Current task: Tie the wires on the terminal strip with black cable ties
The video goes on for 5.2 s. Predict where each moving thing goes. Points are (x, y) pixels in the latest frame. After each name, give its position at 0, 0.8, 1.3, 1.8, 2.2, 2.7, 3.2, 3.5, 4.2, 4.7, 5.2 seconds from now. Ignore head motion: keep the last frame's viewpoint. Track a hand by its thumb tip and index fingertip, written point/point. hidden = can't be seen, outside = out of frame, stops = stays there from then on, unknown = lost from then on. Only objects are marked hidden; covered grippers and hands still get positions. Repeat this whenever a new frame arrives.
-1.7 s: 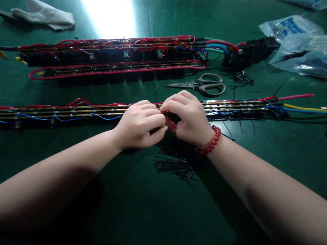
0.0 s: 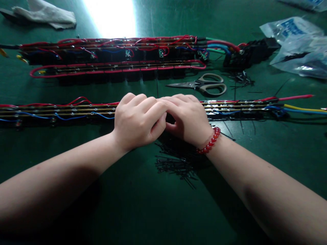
long wired terminal strip: (123, 110) (141, 109) (144, 108) (147, 109) (157, 107) stops
left hand: (162, 112)/(159, 115) (159, 109)/(160, 102) (158, 110)/(158, 101) (157, 110)/(160, 102) (159, 108)/(160, 98) (159, 110)/(159, 101) (175, 133)/(178, 125) (176, 160)/(170, 149) (174, 141)/(173, 141) (171, 141)/(172, 142) (173, 145)/(169, 145)
right hand: (158, 117)/(152, 102) (177, 110)/(167, 101) (164, 113)/(157, 100) (167, 114)/(162, 104) (175, 111)/(166, 97) (163, 110)/(164, 101) stops

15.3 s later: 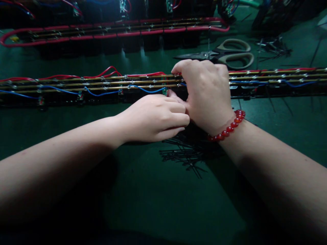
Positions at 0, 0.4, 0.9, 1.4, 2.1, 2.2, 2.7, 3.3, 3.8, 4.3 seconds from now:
left hand: (181, 125)/(180, 126) (182, 125)/(179, 126) (181, 126)/(180, 126) (181, 126)/(180, 126) (182, 125)/(180, 126) (181, 125)/(180, 126) (182, 126)/(181, 126) (182, 126)/(180, 126) (182, 126)/(180, 126) (188, 130)/(182, 127)

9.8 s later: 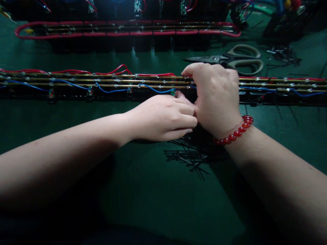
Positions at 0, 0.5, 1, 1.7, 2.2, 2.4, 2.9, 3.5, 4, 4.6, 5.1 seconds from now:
black cable tie: hidden hidden hidden hidden hidden hidden (186, 85) (180, 77) (189, 74) (184, 75) (190, 83)
left hand: (190, 128)/(186, 128) (190, 128)/(185, 128) (191, 128)/(186, 128) (192, 131)/(185, 130) (186, 129)/(184, 133) (187, 128)/(188, 132) (191, 77)/(189, 73) (179, 47)/(162, 56) (180, 58)/(168, 36) (178, 62)/(177, 68) (163, 58)/(170, 47)
right hand: (178, 88)/(182, 75) (179, 89)/(182, 75) (177, 91)/(181, 75) (178, 92)/(181, 76) (180, 90)/(182, 76) (180, 90)/(182, 77) (182, 90)/(188, 71) (184, 91)/(187, 88) (196, 74)/(197, 76) (191, 81)/(185, 78) (194, 86)/(194, 85)

